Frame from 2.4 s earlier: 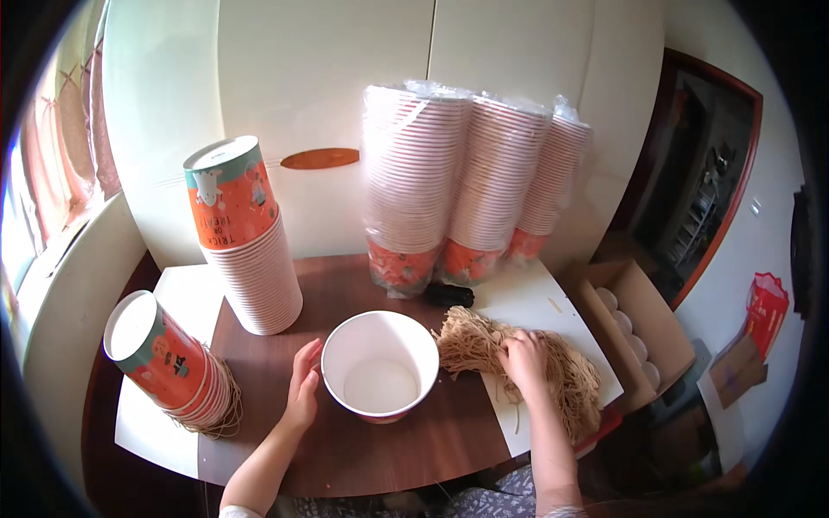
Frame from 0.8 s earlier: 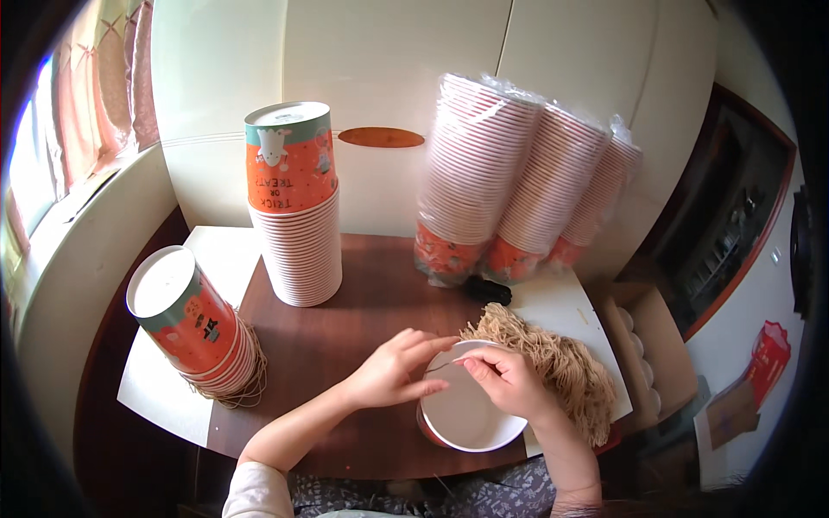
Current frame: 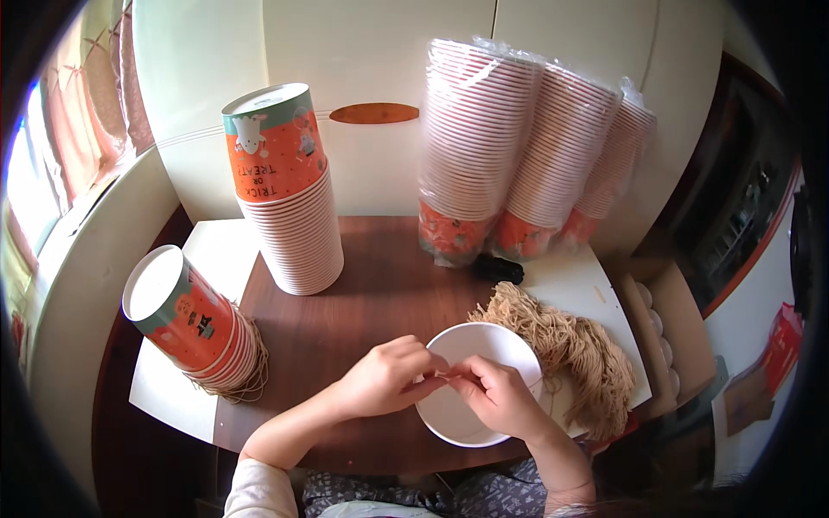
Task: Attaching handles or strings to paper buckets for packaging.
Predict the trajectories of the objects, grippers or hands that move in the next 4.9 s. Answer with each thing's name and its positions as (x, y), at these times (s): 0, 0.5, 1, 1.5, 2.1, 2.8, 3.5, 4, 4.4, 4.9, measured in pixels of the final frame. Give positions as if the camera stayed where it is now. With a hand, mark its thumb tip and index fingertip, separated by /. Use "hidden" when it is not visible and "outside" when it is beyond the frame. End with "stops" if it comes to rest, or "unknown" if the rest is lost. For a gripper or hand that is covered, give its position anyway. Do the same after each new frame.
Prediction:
orange paper bucket with white inside: (478, 385) (478, 385) (478, 385) (478, 385) (478, 385) (469, 400) (480, 400) (476, 395) (478, 393) (443, 376)
piece of twine: (447, 377) (450, 373) (444, 382) (432, 383) (429, 384) (432, 355) (440, 360) (426, 367) (416, 386) (402, 407)
left hand: (436, 384)/(441, 368) (410, 374)/(423, 358) (413, 382)/(418, 369) (407, 392)/(414, 382) (385, 360)/(387, 360) (430, 376)/(443, 373) (438, 378)/(445, 378) (429, 357)/(436, 370) (431, 356)/(437, 371) (403, 396)/(410, 407)
right hand: (450, 386)/(451, 371) (444, 376)/(444, 371) (431, 382)/(429, 378) (427, 385)/(426, 381) (454, 393)/(456, 376) (434, 352)/(429, 354) (440, 343)/(428, 330) (430, 365)/(442, 355) (438, 378)/(448, 365) (418, 436)/(417, 433)

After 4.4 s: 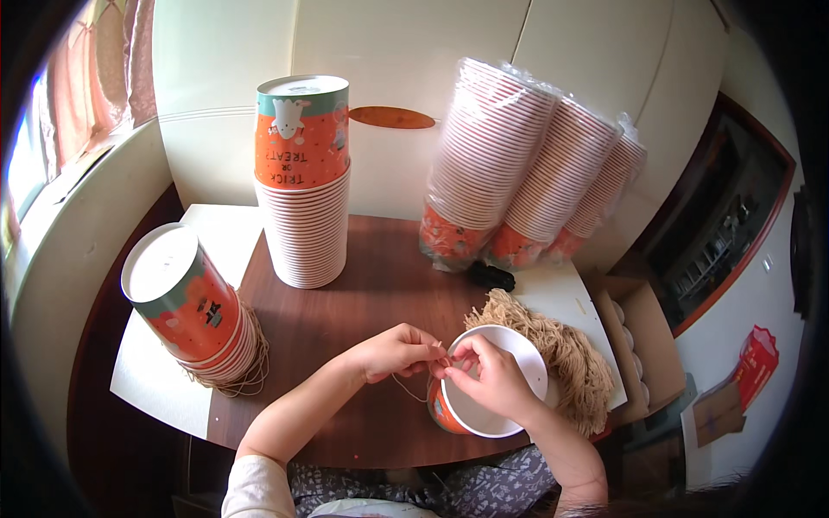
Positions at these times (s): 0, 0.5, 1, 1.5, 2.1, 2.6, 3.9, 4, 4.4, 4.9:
orange paper bucket with white inside: (487, 383) (451, 373) stops
piece of twine: (427, 378) (416, 398) (405, 401) (406, 396) (401, 387) (404, 384) stops
left hand: (442, 350)/(446, 365) (418, 388)/(423, 399) (405, 394)/(408, 394) (407, 395)/(407, 391) (407, 388)/(401, 382) (403, 403)/(399, 394) (407, 388)/(409, 379) (409, 387)/(409, 380) (407, 387)/(397, 379) (400, 388)/(391, 383)
right hand: (449, 371)/(458, 359) (432, 425)/(434, 422) (421, 428)/(415, 429) (414, 407)/(423, 390) (412, 393)/(413, 381) (414, 385)/(415, 379) (415, 387)/(416, 377) (415, 388)/(416, 378) (420, 387)/(420, 377) (419, 391)/(421, 386)

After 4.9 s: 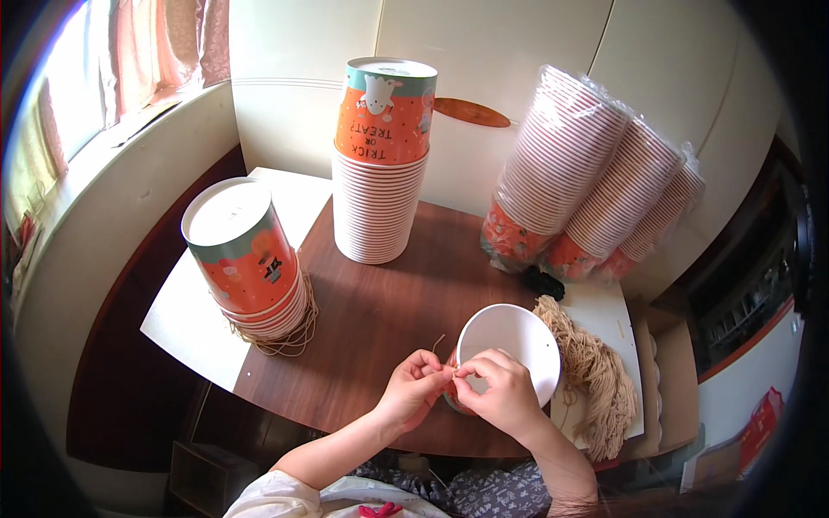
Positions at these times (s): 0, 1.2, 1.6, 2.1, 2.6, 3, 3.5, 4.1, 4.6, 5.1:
right hand: (461, 379)/(465, 374) (468, 360)/(463, 356) (456, 372)/(452, 367) (465, 360)/(466, 352) (455, 369)/(461, 366) (458, 368)/(463, 365) (454, 371)/(459, 366) (456, 371)/(455, 355) (452, 377)/(455, 356) (453, 377)/(457, 365)

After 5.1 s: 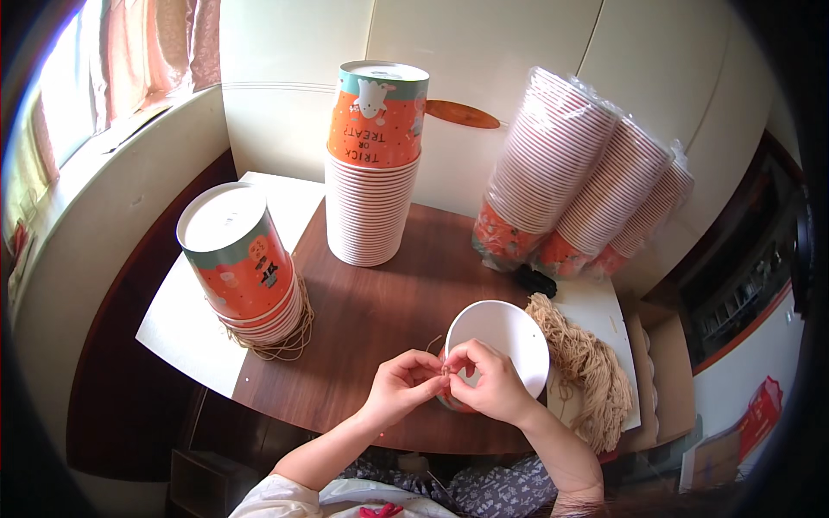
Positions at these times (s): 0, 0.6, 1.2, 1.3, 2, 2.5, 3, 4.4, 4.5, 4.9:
piece of twine: (444, 369) (442, 369) (444, 366) (443, 366) (446, 366) (449, 365) (450, 363) (462, 343) (476, 336) (492, 346)
left hand: (439, 374)/(441, 365) (428, 365)/(426, 364) (435, 365)/(435, 364) (437, 365)/(438, 363) (438, 362)/(440, 362) (436, 359)/(438, 361) (439, 361)/(439, 362) (441, 350)/(441, 352) (440, 348)/(441, 350) (438, 342)/(438, 346)
right hand: (449, 376)/(453, 363) (458, 373)/(459, 367) (453, 373)/(453, 367) (452, 370)/(454, 364) (458, 363)/(459, 353) (458, 359)/(453, 355) (451, 357)/(451, 359) (491, 323)/(475, 315) (517, 302)/(503, 291) (619, 286)/(612, 274)

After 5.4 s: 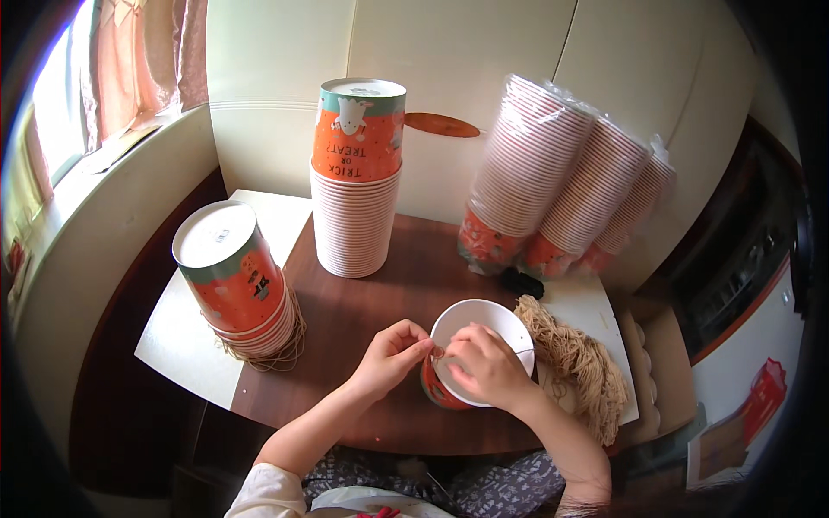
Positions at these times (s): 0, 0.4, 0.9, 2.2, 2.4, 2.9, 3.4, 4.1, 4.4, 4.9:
orange paper bucket with white inside: (478, 355) (478, 355) (476, 353) (481, 386) (480, 387) (484, 386) (484, 385) (487, 381) (488, 381) (474, 370)
piece of twine: (440, 354) (437, 345) (437, 337) (442, 358) (441, 356) (446, 345) (440, 349) (443, 340) (441, 339) (449, 327)
right hand: (452, 364)/(454, 351) (444, 348)/(448, 343) (443, 335)/(450, 330) (450, 352)/(452, 349) (447, 350)/(449, 346) (453, 347)/(451, 336) (446, 352)/(448, 349) (447, 334)/(449, 334) (447, 337)/(449, 334) (458, 326)/(461, 325)

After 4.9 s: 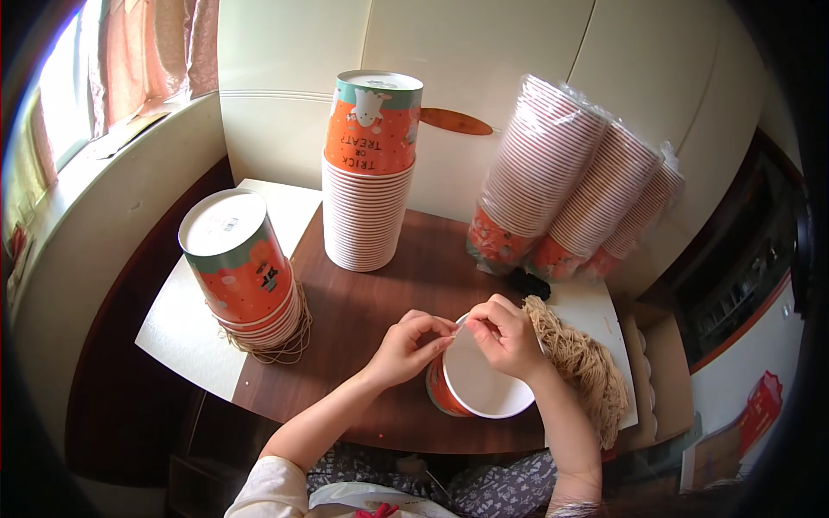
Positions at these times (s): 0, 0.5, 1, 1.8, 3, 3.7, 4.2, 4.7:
orange paper bucket with white inside: (483, 369) (486, 388) (496, 375) (497, 367) stops
piece of twine: (460, 325) (459, 350) (461, 381) (455, 391) (449, 386) (447, 387) (453, 391) (453, 394)
left hand: (448, 337)/(448, 332) (445, 369)/(446, 363) (449, 403)/(449, 395) (444, 404)/(447, 395) (437, 389)/(442, 381) (446, 399)/(449, 382) (443, 400)/(450, 389) (444, 399)/(451, 390)
right hand: (470, 324)/(472, 323) (475, 321)/(474, 330) (474, 338)/(471, 348) (465, 398)/(466, 396) (452, 392)/(458, 389) (457, 387)/(463, 386) stops

